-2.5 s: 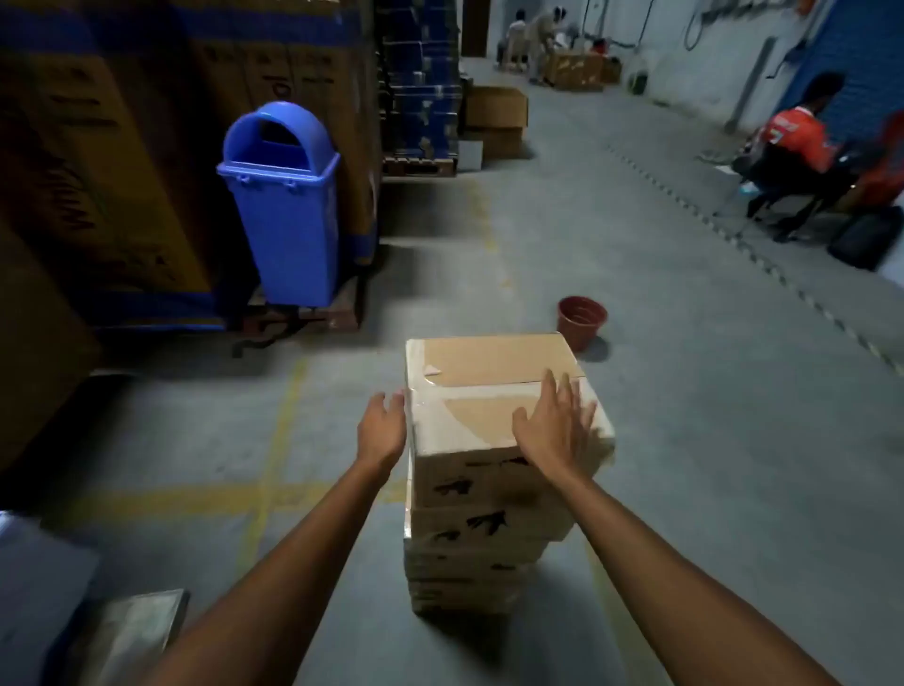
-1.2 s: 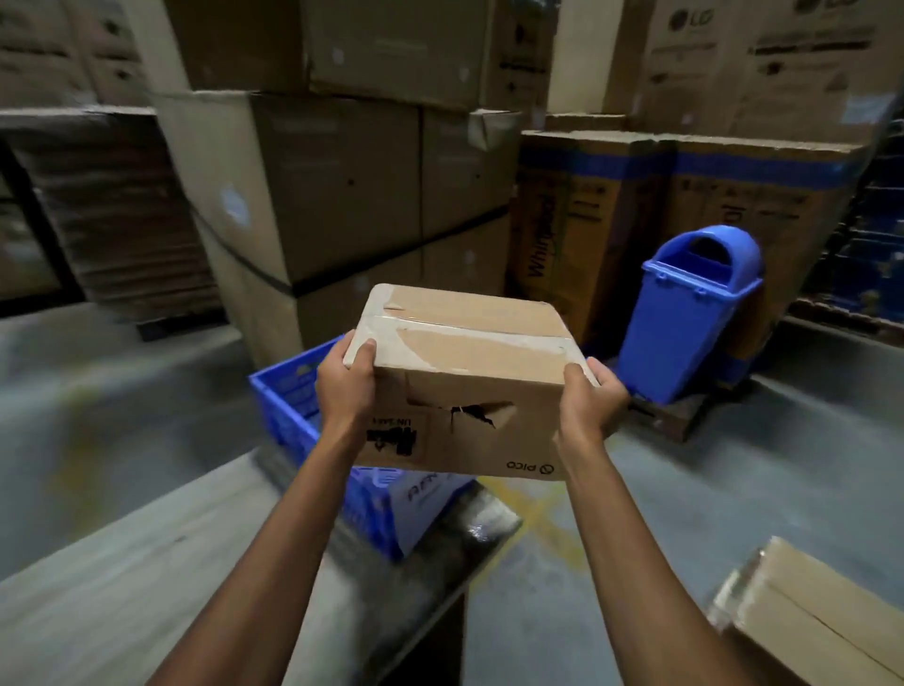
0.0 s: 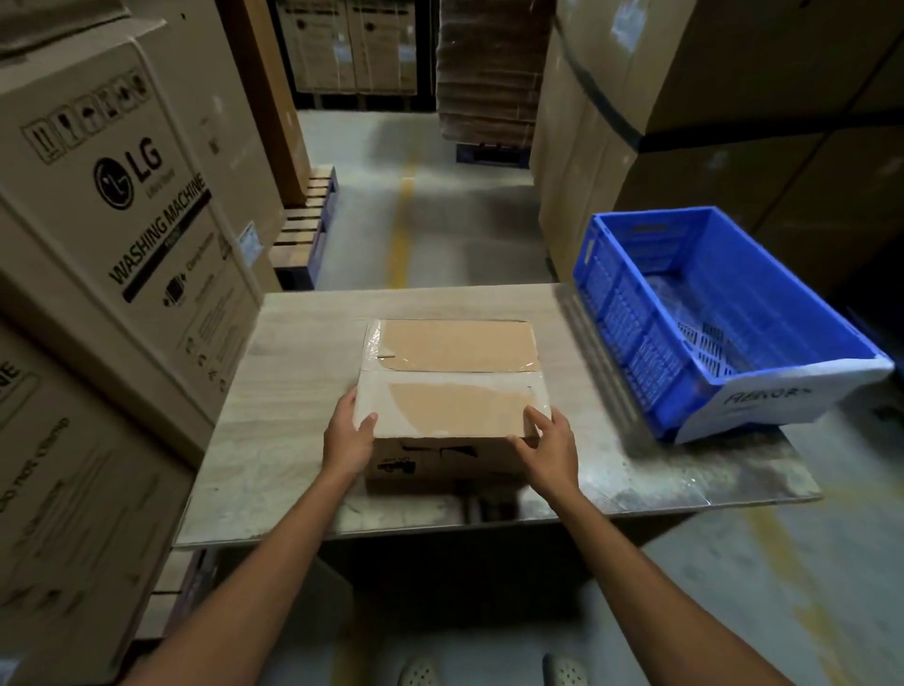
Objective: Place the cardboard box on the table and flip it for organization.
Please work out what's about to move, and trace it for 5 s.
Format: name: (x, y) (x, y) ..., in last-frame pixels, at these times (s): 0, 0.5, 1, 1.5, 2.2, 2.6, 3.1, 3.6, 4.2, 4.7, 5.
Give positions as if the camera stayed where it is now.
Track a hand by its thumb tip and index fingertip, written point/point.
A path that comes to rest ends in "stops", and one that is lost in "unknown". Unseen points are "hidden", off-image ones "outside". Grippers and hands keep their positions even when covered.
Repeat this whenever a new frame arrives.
taped PICO cardboard box with slit tear: (452, 396) (450, 387) (450, 387) (450, 387) (450, 387) (450, 387) (450, 387) (450, 387) (450, 354) (444, 382) (441, 375)
left hand: (373, 418)/(362, 394) (419, 460)/(412, 421) (421, 401)/(411, 367) (417, 393)/(407, 383) (434, 364)/(426, 330) (464, 377)/(461, 350) (453, 401)/(455, 373) (407, 397)/(393, 366) (348, 319)/(363, 323) (323, 381)/(347, 394) (326, 356)/(327, 359)
right hand: (508, 437)/(525, 412) (485, 461)/(474, 430) (440, 411)/(453, 376) (430, 407)/(452, 393) (437, 388)/(456, 344) (479, 373)/(501, 343) (470, 398)/(498, 376) (471, 415)/(491, 399) (524, 347)/(543, 341) (530, 416)/(538, 415) (524, 382)/(546, 354)

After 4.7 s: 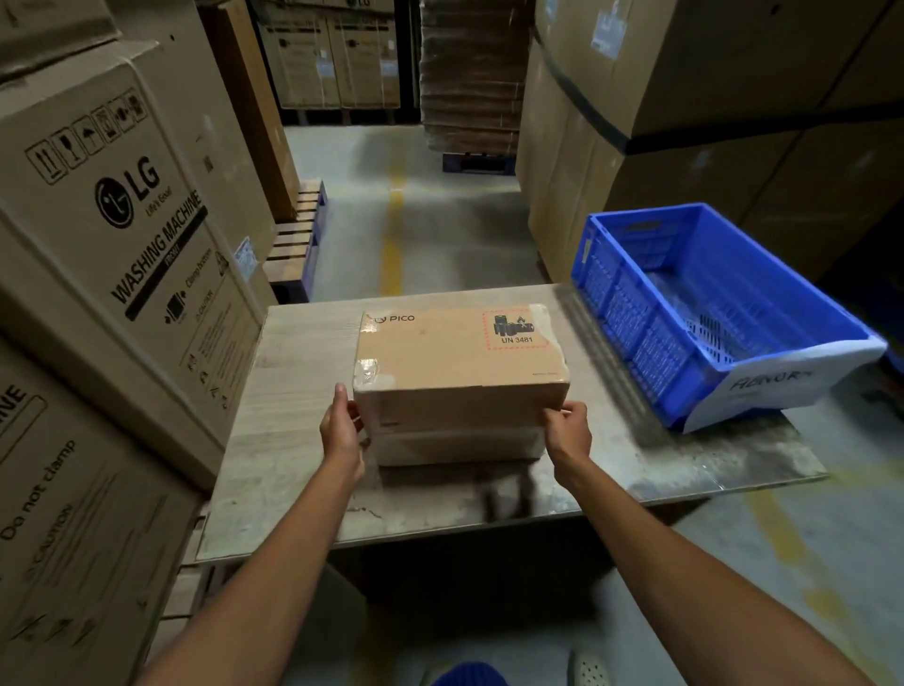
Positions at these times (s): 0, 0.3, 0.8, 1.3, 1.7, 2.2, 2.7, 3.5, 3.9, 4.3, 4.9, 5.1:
left hand: (341, 386)/(365, 399) (346, 361)/(347, 364) (425, 420)/(421, 373) (428, 361)/(413, 332) (438, 351)/(420, 332) (498, 341)/(491, 320) (478, 375)/(473, 380) (396, 331)/(351, 332) (385, 340)/(371, 355) (369, 369)/(364, 395) (426, 436)/(420, 423) (418, 416)/(421, 412)
right hand: (546, 411)/(554, 410) (543, 376)/(562, 348) (461, 428)/(468, 380) (436, 361)/(447, 340) (444, 364)/(454, 345) (476, 364)/(495, 318) (507, 371)/(513, 376) (489, 350)/(526, 328) (505, 359)/(560, 330) (514, 401)/(554, 363) (444, 444)/(441, 418) (439, 422)/(444, 410)

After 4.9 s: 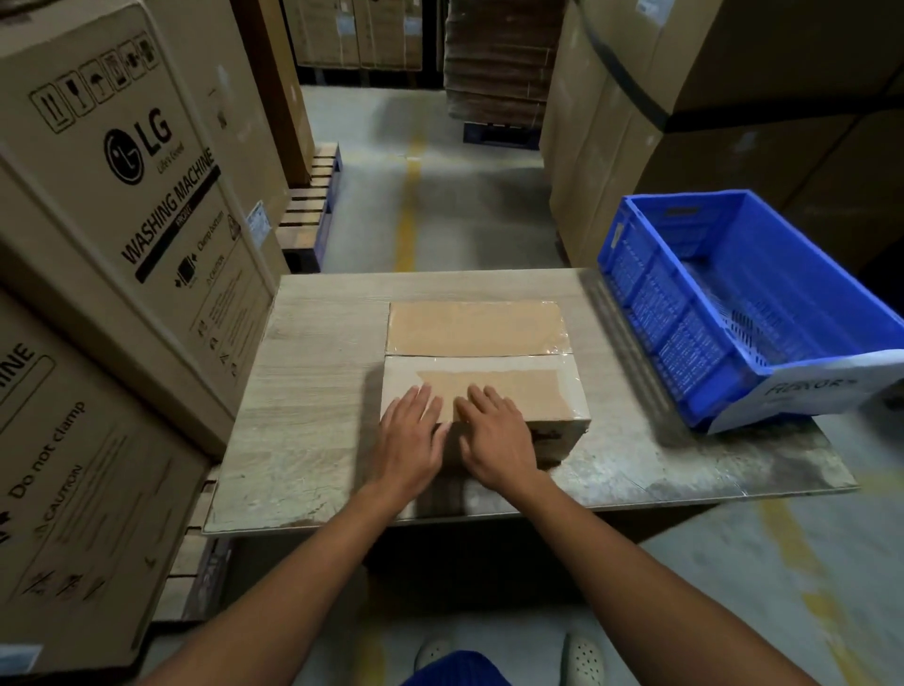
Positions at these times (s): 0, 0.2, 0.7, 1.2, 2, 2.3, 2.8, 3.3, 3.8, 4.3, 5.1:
left hand: (443, 424)/(436, 410) (436, 403)/(439, 398) (443, 373)/(439, 359) (477, 346)/(471, 315) (499, 404)/(498, 398) (497, 390)/(488, 365) (397, 339)/(364, 323) (354, 373)/(355, 386) (389, 336)/(389, 338) (432, 342)/(431, 331) (475, 337)/(477, 331)
right hand: (462, 433)/(460, 406) (457, 410)/(462, 397) (447, 386)/(450, 364) (466, 370)/(484, 322) (530, 397)/(531, 407) (522, 385)/(531, 378) (553, 371)/(589, 337) (556, 389)/(577, 377) (500, 362)/(511, 333) (439, 346)/(450, 336) (473, 339)/(481, 344)

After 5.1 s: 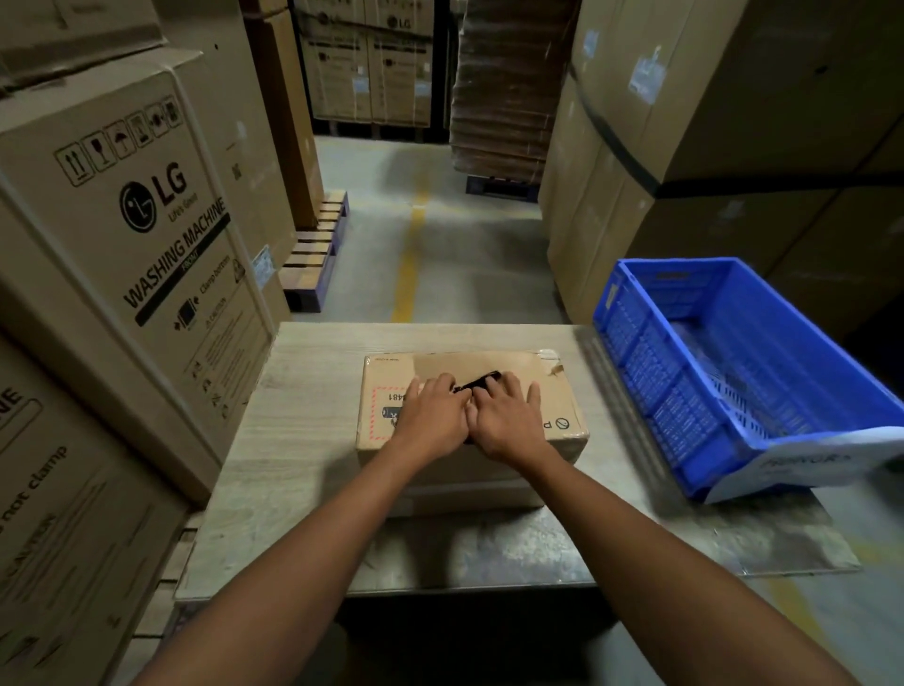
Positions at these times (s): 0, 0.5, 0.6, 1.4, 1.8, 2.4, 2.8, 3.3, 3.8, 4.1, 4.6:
taped PICO cardboard box with slit tear: (469, 424) (465, 429) (464, 429) (484, 409) (485, 434) (480, 418) (480, 418) (480, 418) (480, 418) (481, 421) (467, 444)
left hand: (468, 402)/(470, 394) (421, 402)/(395, 372) (426, 400)/(401, 369) (429, 425)/(391, 416) (431, 338)/(439, 330) (470, 420)/(465, 394) (481, 388)/(471, 376) (482, 348)/(479, 327) (451, 326)/(416, 309) (434, 328)/(461, 358) (379, 395)/(417, 425)
right hand: (466, 404)/(475, 407) (504, 404)/(528, 390) (505, 402)/(529, 385) (535, 323)/(541, 307) (534, 351)/(531, 346) (494, 419)/(499, 389) (493, 397)/(507, 397) (493, 352)/(503, 345) (506, 353)/(544, 333) (519, 358)/(505, 380) (555, 416)/(526, 455)

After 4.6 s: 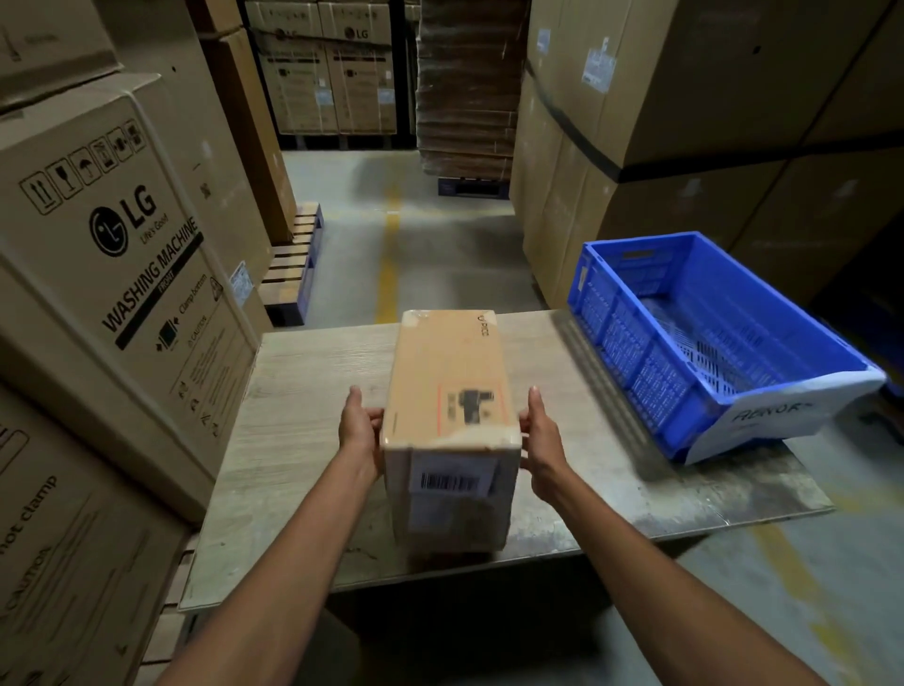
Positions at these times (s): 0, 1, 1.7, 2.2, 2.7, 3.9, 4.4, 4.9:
taped PICO cardboard box with slit tear: (452, 424) (458, 387) (459, 409) (459, 409) (459, 409) (459, 405) (504, 400) (489, 386)
left hand: (363, 387)/(404, 413) (342, 328)/(382, 335) (384, 350)/(391, 356) (445, 376)/(443, 376) (447, 356)/(451, 351) (450, 389)/(425, 336) (450, 363)/(427, 353) (432, 336)/(399, 319)
right hand: (532, 389)/(508, 429) (539, 322)/(500, 354) (524, 349)/(520, 350) (474, 381)/(477, 377) (462, 357)/(471, 361) (448, 392)/(468, 329) (468, 378)/(465, 374) (510, 402)/(496, 355)

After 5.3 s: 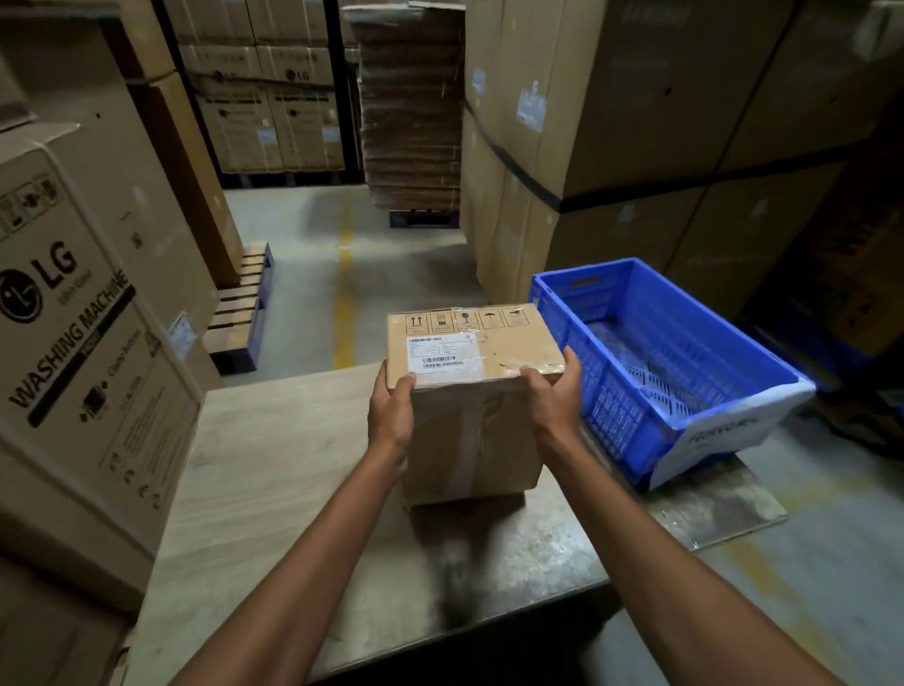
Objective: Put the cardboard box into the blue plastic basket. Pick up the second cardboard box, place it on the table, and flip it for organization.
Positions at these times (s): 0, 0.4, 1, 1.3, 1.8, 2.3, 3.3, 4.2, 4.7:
taped PICO cardboard box with slit tear: (473, 400) (581, 226) (666, 236) (634, 277) (617, 293) stops
left hand: (411, 372)/(404, 357) (519, 189)/(518, 178) (643, 201)/(628, 196) (621, 253)/(606, 244) (606, 269)/(587, 249) (593, 263)/(585, 232) outside outside (814, 565)/(782, 532)
right hand: (519, 363)/(561, 349) (655, 178)/(687, 168) (732, 184)/(739, 179) (688, 246)/(692, 239) (656, 258)/(671, 234) (642, 284)/(667, 245) outside outside outside

